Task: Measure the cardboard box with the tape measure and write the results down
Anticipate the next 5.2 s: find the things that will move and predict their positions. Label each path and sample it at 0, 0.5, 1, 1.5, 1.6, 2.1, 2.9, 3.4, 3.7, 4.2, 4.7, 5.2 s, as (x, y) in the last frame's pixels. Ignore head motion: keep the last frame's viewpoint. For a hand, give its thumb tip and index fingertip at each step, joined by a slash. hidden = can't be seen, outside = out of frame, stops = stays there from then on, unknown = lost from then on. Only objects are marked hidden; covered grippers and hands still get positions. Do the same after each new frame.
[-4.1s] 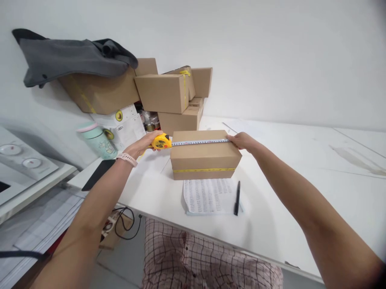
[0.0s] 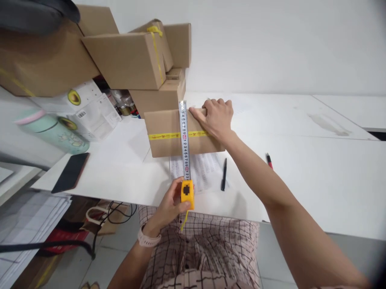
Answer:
yellow tape measure: (188, 194) (190, 197) (189, 196) (185, 176) (184, 177) (182, 175) stops
black pen: (224, 174) (224, 174) (224, 174) (224, 174) (225, 174) (244, 178) (228, 166) (229, 167) (227, 164) stops
left hand: (190, 201)/(186, 180) (193, 208)/(191, 182) (190, 205)/(184, 174) (189, 187)/(184, 162) (187, 184)/(185, 163) (218, 209)/(217, 188) (225, 217)/(222, 189) (226, 210)/(221, 184) stops
right hand: (191, 105)/(202, 110) (216, 91)/(205, 107) (199, 146)/(200, 147) (223, 166)/(231, 163) (223, 170)/(229, 164) (251, 180)/(239, 175) (209, 162)/(212, 168) (212, 165)/(215, 168) (211, 166)/(217, 171) stops

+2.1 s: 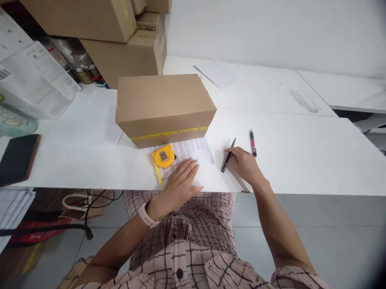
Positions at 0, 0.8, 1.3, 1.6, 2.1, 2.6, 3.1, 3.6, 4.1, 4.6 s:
black pen: (229, 155) (214, 145) (215, 145) (213, 143) (213, 143) (213, 143) (213, 143) (214, 143) stops
left hand: (203, 187)/(202, 167) (209, 192)/(207, 167) (210, 186)/(206, 162) stops
right hand: (234, 156)/(224, 153) (194, 141)/(197, 147) (197, 144)/(200, 147) (196, 145)/(202, 150) (196, 146)/(202, 151) (197, 147)/(202, 151) (197, 147)/(203, 151) stops

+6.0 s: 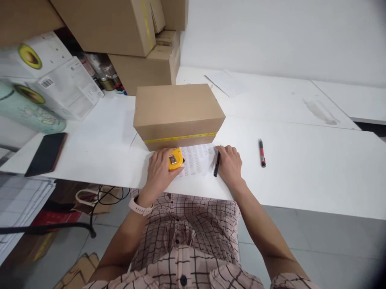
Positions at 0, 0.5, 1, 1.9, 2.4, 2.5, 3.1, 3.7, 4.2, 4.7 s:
yellow tape measure: (175, 159) (187, 161) (117, 92) (115, 104) (118, 105) (114, 107) (111, 114) (203, 157) (201, 152) (138, 156)
black pen: (217, 163) (203, 160) stops
left hand: (180, 165)/(176, 150) (192, 168)/(193, 152) (114, 81)/(117, 84) (110, 89)/(119, 100) unknown
right hand: (223, 156)/(216, 150) (201, 152)/(195, 157) (224, 73)/(228, 89) (204, 92)/(204, 100) (204, 90)/(203, 98) (203, 91)/(204, 98) (204, 88)/(209, 96) (171, 76)/(179, 81) (174, 77)/(181, 85) (229, 86)/(213, 93)

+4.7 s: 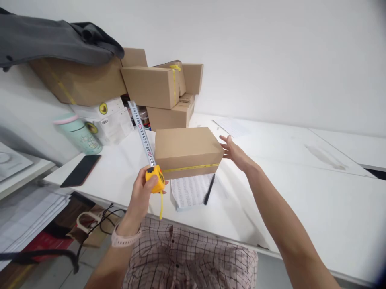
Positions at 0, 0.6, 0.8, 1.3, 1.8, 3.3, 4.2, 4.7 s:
cardboard box with yellow tape stripe: (188, 152) (193, 141) (191, 140) (189, 138) (188, 139) (185, 156) (187, 144) (187, 144)
yellow tape measure: (155, 178) (169, 158) (197, 188) (204, 198) (207, 198) (191, 213) (193, 210) (191, 210)
left hand: (157, 174)/(153, 167) (174, 155)/(170, 148) (205, 185)/(199, 176) (211, 196)/(206, 186) (214, 199)/(208, 187) (196, 225)/(193, 202) (196, 225)/(193, 199) (195, 220)/(189, 191)
right hand: (229, 133)/(218, 135) (207, 117)/(206, 127) (206, 107)/(205, 124) (200, 108)/(204, 126) (197, 113)/(204, 126) (203, 133)/(207, 135) (214, 123)/(211, 131) (200, 176)/(200, 180)

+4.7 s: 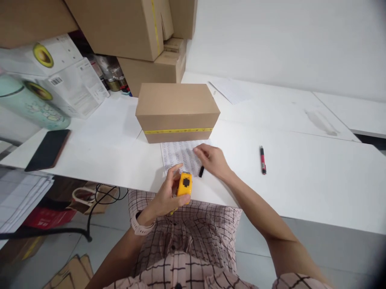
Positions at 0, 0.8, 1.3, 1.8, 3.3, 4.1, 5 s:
yellow tape measure: (185, 185) (170, 155) (171, 157) (171, 157) (203, 163) stops
black pen: (202, 169) (215, 168) (230, 157) (225, 159) (262, 180) stops
left hand: (190, 195)/(182, 166) (177, 161)/(169, 140) (176, 167)/(169, 144) (176, 167)/(171, 146) (234, 204)/(236, 189) (232, 197)/(237, 190) (232, 197)/(237, 190)
right hand: (194, 149)/(194, 154) (217, 154)/(212, 154) (223, 154)/(219, 155) (218, 159)/(222, 158) (241, 169)/(242, 173) (240, 173)/(246, 180) (239, 173)/(245, 180)

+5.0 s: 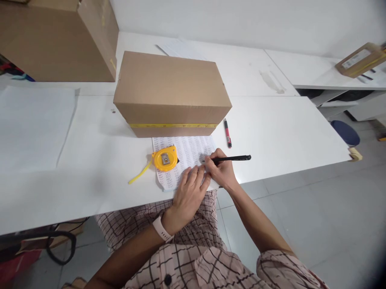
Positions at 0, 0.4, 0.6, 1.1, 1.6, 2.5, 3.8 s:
black pen: (228, 158) (229, 158) (228, 158) (230, 158) (229, 157) (231, 156) (206, 159)
right hand: (205, 157)/(212, 163) (206, 157)/(212, 163) (206, 157)/(212, 163) (207, 157)/(214, 162) (207, 158)/(213, 162) (209, 156)/(214, 162) (218, 152)/(211, 144)

